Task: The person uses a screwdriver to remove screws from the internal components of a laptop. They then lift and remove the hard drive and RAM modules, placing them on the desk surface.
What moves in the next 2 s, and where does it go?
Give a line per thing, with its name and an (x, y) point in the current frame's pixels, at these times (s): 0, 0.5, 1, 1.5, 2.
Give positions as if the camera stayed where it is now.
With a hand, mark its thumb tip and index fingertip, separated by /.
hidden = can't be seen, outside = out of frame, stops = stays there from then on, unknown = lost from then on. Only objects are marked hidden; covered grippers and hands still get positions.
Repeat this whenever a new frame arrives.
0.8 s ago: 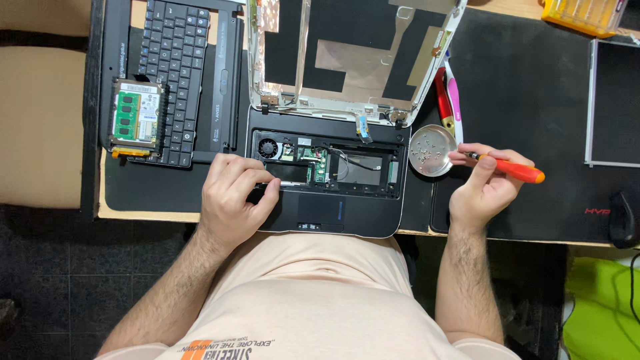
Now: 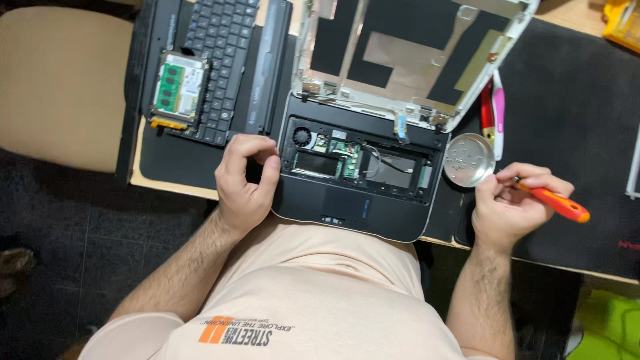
orange-red handled screwdriver: (550, 201) (457, 169) (307, 148) (289, 158) (281, 162)
left hand: (271, 154)/(273, 148) (270, 162)/(268, 152) (266, 164)/(275, 161) stops
right hand: (497, 178)/(530, 185) (407, 168)/(433, 155) (298, 162)/(297, 123) (283, 163)/(281, 145) (282, 164)/(269, 154)

